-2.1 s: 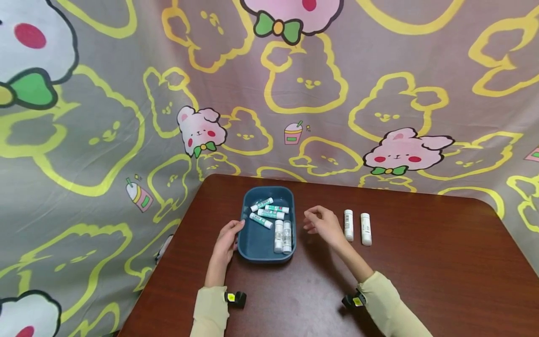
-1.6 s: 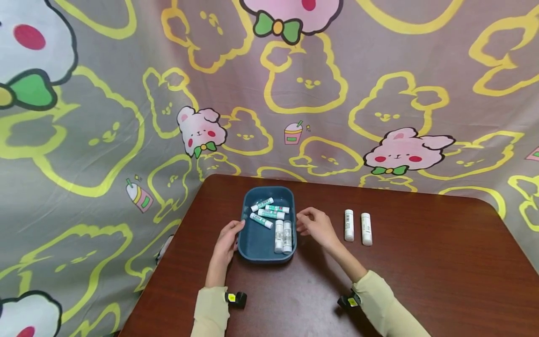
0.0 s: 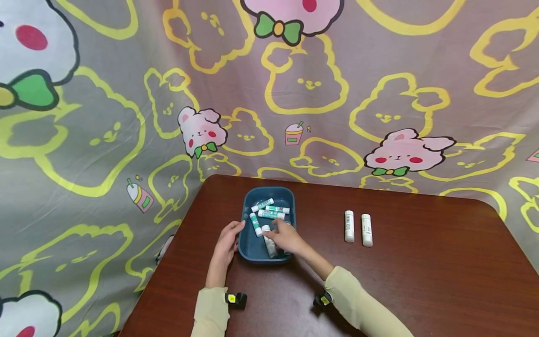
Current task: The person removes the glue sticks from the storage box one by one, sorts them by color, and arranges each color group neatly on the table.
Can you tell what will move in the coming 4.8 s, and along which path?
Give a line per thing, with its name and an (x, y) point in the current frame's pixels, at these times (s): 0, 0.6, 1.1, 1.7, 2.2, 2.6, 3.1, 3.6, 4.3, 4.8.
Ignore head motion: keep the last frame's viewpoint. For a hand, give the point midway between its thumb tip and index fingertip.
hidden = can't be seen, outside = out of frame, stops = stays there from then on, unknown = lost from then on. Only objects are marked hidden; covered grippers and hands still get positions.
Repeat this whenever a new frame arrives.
white glue stick: (269, 241) (256, 242) (254, 242) (252, 241) (252, 239) (258, 235) (267, 232) (277, 228) (292, 223) (302, 224)
right hand: (267, 229) (256, 235) (251, 240) (249, 241) (250, 238) (256, 231) (266, 228) (276, 223) (291, 219) (302, 219)

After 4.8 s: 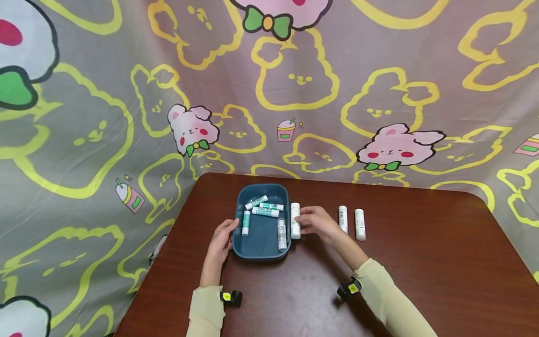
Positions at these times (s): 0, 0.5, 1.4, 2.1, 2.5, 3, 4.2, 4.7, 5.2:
white glue stick: (296, 221) (305, 218) (324, 216) (340, 217) (351, 218) (368, 218) (383, 225) (380, 226) (378, 228)
right hand: (296, 216) (306, 213) (325, 211) (342, 211) (354, 213) (370, 214) (383, 221) stops

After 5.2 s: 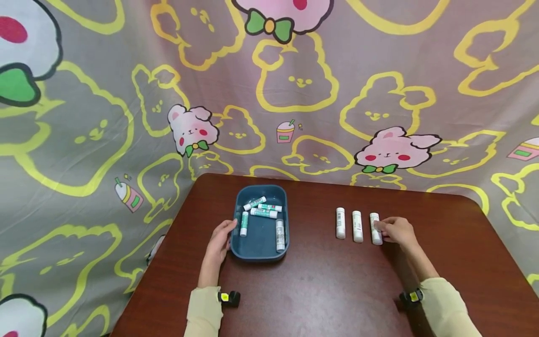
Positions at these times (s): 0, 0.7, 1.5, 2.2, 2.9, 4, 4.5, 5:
right hand: (380, 224) (384, 209) (352, 208) (327, 214) (304, 217) (279, 226) (275, 225) (272, 223)

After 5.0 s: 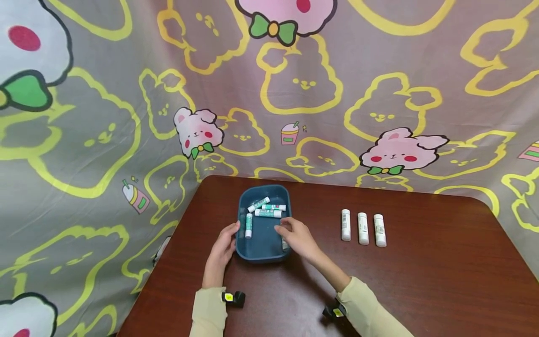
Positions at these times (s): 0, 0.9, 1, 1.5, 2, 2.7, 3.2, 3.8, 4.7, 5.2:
white glue stick: (285, 238) (266, 233) (261, 233) (256, 232) (256, 232) (254, 230) (258, 227) (266, 222) (290, 208) (305, 204)
right hand: (277, 225) (274, 221) (272, 222) (264, 224) (256, 228) (250, 232) (254, 228) (264, 221) (290, 206) (306, 203)

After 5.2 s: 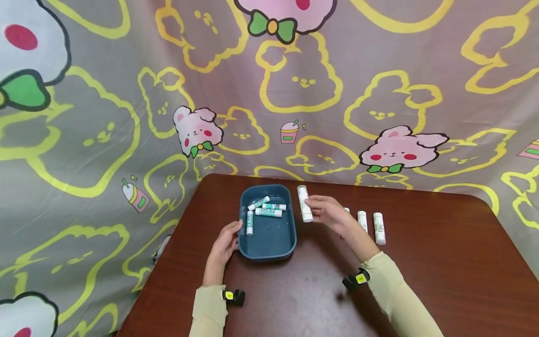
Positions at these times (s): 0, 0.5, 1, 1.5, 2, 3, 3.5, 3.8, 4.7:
white glue stick: (305, 203) (322, 204) (339, 207) (358, 210) (369, 213) (395, 222) (402, 229) (402, 231) (396, 233)
right hand: (306, 201) (324, 202) (342, 207) (361, 210) (374, 211) (399, 221) (404, 229) stops

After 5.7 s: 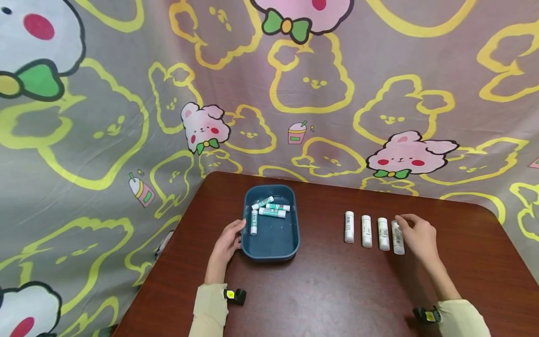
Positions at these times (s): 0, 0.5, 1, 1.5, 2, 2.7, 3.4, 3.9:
right hand: (400, 218) (381, 209) (347, 205) (310, 204) (282, 208) (260, 216) (252, 221) (249, 225)

